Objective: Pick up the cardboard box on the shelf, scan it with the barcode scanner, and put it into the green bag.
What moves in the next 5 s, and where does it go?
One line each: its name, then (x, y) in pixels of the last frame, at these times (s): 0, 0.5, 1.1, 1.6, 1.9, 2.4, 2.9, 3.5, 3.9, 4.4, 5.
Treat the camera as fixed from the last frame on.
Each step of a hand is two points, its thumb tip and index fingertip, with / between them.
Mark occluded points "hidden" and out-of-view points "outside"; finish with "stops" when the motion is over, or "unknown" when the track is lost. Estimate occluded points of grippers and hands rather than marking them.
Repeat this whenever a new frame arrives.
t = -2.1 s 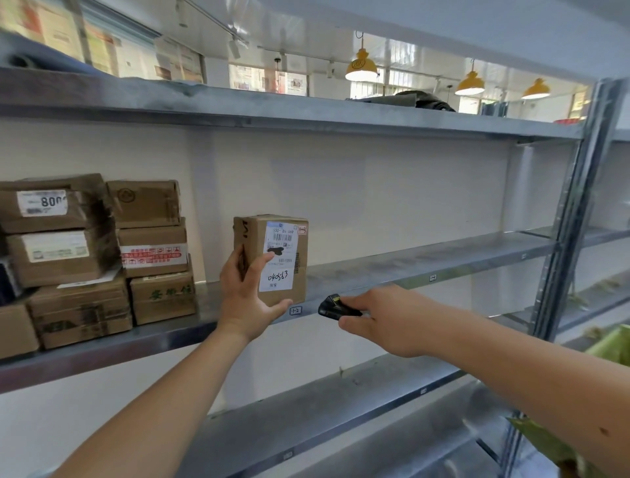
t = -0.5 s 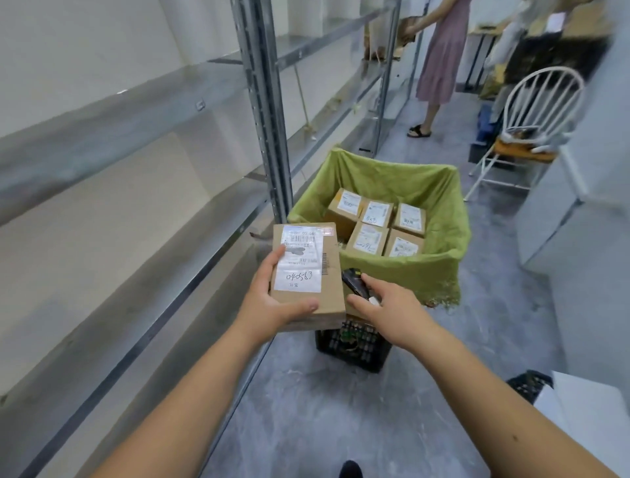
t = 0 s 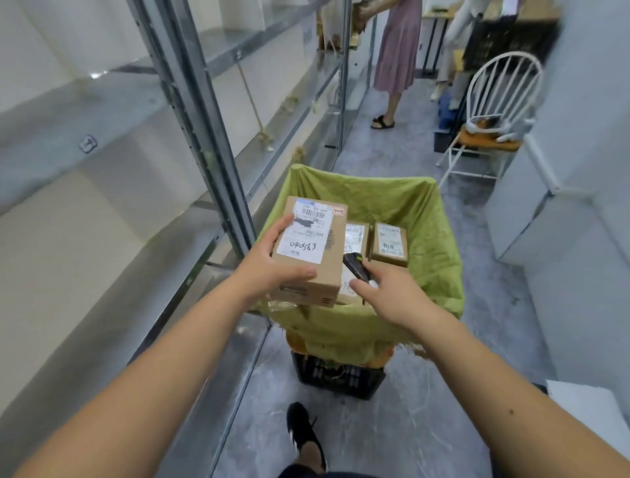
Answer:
black barcode scanner: (357, 268) (339, 251) (341, 264) (341, 261) (347, 260) (352, 251) (328, 262) (228, 387) outside hidden hidden
cardboard box marked 040563: (309, 250) (306, 234) (310, 251) (311, 263) (311, 263) (315, 259) (309, 259) (309, 259) hidden hidden hidden
left hand: (315, 274)/(295, 215) (308, 246)/(302, 216) (313, 265)/(306, 234) (318, 275)/(304, 240) (320, 262)/(304, 238) (323, 260)/(309, 243) (313, 283)/(285, 258) (223, 448)/(153, 445) outside unknown
right hand: (351, 278)/(356, 270) (333, 258)/(339, 262) (338, 267)/(344, 269) (340, 265)/(345, 270) (344, 263)/(349, 268) (350, 254)/(353, 246) (328, 266)/(325, 251) (235, 400)/(214, 366) outside unknown

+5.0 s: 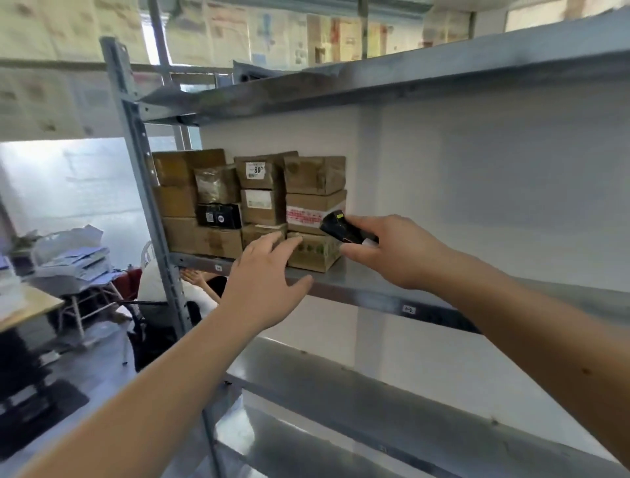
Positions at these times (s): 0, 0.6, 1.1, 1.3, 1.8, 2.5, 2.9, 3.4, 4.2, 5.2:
black barcode scanner: (344, 229) (337, 180) (346, 175) (346, 174) (421, 213) (504, 267) (500, 296) (540, 316) outside hidden
cardboard box with bold handwritten characters: (315, 174) (315, 174) (315, 174) (317, 165) (376, 174) (439, 220) (432, 227) (454, 239) outside hidden
left hand: (313, 273)/(298, 233) (311, 183)/(301, 152) (306, 146)/(304, 145) (299, 146)/(301, 140) (364, 203)/(356, 132) (454, 259)/(424, 174) (447, 265)/(425, 190) (470, 280)/(443, 195) outside/(566, 429) unknown
right hand: (341, 242)/(341, 213) (330, 186)/(338, 169) (338, 180)/(352, 172) (338, 180)/(350, 168) (409, 222)/(422, 200) (501, 273)/(498, 256) (501, 304)/(495, 281) (540, 326)/(534, 302) outside unknown

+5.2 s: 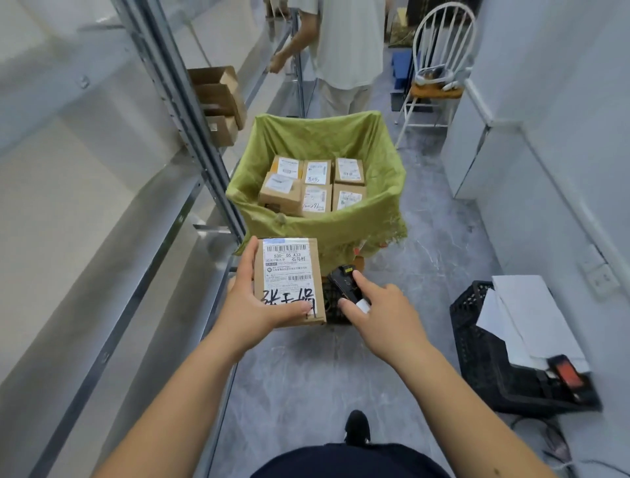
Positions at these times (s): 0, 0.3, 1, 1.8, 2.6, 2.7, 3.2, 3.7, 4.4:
black barcode scanner: (348, 286) (372, 224) (373, 150) (377, 151) (371, 153) (372, 157) (349, 174) (281, 326) hidden
cardboard box with bold handwritten characters: (289, 281) (315, 234) (335, 165) (354, 173) (346, 166) (346, 166) (346, 166) (346, 166) hidden
left hand: (310, 312)/(256, 235) (342, 238)/(294, 184) (342, 144)/(319, 123) (360, 150)/(347, 136) (345, 162)/(324, 145) (347, 170)/(323, 152) (329, 221)/(289, 208) (302, 428)/(225, 449) unknown
right hand: (342, 297)/(355, 266) (368, 230)/(379, 211) (366, 151)/(380, 146) (370, 149)/(385, 150) (369, 153)/(373, 150) (371, 157)/(372, 154) (353, 177)/(343, 166) (296, 338)/(261, 305) unknown

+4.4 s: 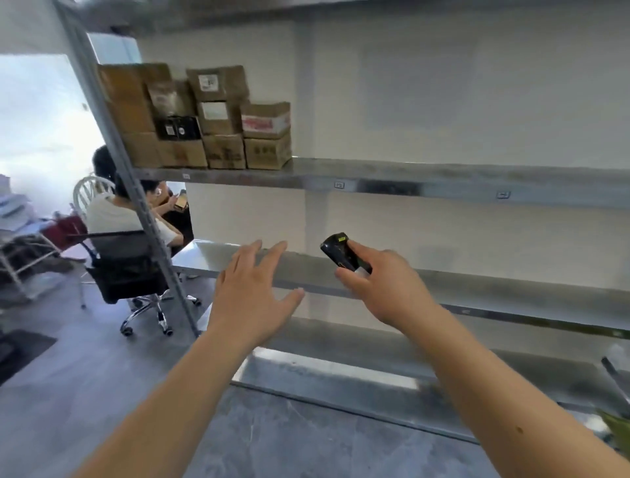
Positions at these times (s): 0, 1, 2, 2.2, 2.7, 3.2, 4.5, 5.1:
black barcode scanner: (342, 253) (293, 121) (298, 116) (308, 112) (354, 122) (408, 141) (411, 168) (486, 239)
cardboard box with red-and-white tape: (266, 118) (266, 118) (269, 115) (279, 102) (320, 108) (374, 130) (403, 136) (484, 199)
left hand: (303, 285)/(283, 236) (268, 136)/(257, 102) (266, 92)/(266, 89) (273, 98)/(264, 80) (325, 120)/(307, 79) (379, 148)/(360, 99) (397, 156)/(394, 100) (446, 200)/(473, 143)
right hand: (339, 266)/(347, 238) (291, 127)/(296, 112) (293, 119)/(301, 109) (302, 115)/(309, 106) (348, 128)/(354, 116) (402, 146)/(410, 134) (407, 171)/(414, 164) (474, 236)/(498, 227)

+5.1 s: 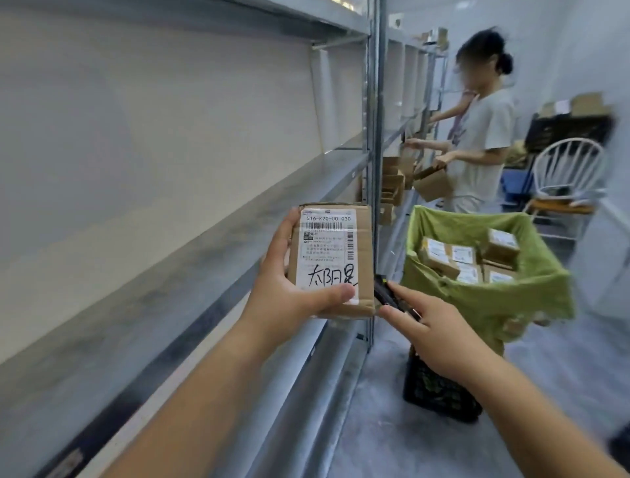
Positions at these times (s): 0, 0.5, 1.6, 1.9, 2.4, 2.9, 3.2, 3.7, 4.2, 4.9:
black barcode scanner: (391, 298) (538, 310) (508, 237) (504, 236) (507, 236) (512, 236) (506, 238) (522, 317) outside outside
cardboard box with red-and-white tape: (331, 260) (477, 291) (465, 246) (464, 255) (466, 256) (458, 252) (458, 252) (458, 252) hidden hidden
left hand: (352, 298)/(300, 210) (519, 304)/(479, 239) (485, 224)/(460, 213) (479, 236)/(459, 224) (477, 239)/(463, 226) (495, 247)/(479, 234) (499, 263)/(472, 251) (544, 349)/(502, 340) outside unknown
right hand: (382, 305)/(379, 277) (535, 315)/(541, 298) (504, 236)/(514, 237) (500, 233)/(510, 236) (505, 234)/(513, 236) (515, 235)/(509, 235) (514, 238)/(496, 237) (540, 319)/(506, 316) outside outside

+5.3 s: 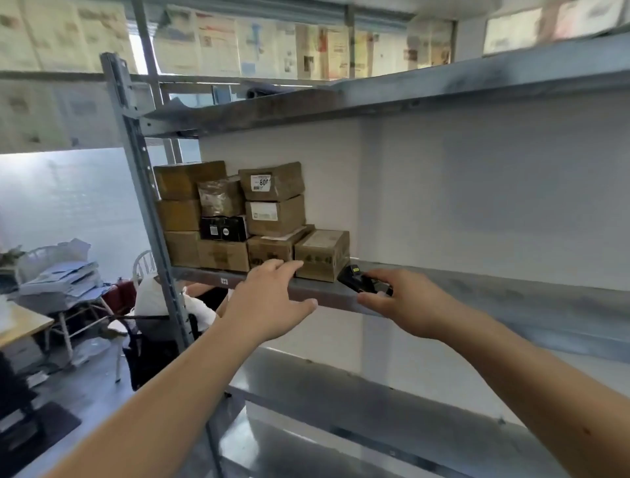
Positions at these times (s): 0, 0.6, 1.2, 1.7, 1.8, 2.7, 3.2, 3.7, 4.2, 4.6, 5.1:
black barcode scanner: (360, 280) (349, 251) (373, 248) (379, 253) (381, 262) (441, 341) (474, 365) (550, 359) outside hidden hidden
cardboard box with green print: (322, 254) (322, 254) (347, 261) (349, 244) (351, 245) (368, 252) (368, 254) (466, 301) outside outside hidden
left hand: (317, 298)/(300, 257) (326, 254)/(320, 230) (341, 232)/(324, 224) (355, 254)/(314, 207) (357, 260)/(317, 208) (383, 283)/(361, 217) (386, 285)/(362, 221) (479, 345)/(429, 251) outside outside unknown
right hand: (357, 291)/(358, 275) (342, 258)/(352, 247) (365, 254)/(378, 245) (376, 259)/(377, 254) (379, 268)/(379, 261) (441, 353)/(443, 325) (477, 380)/(474, 350) (540, 374)/(555, 349) outside unknown

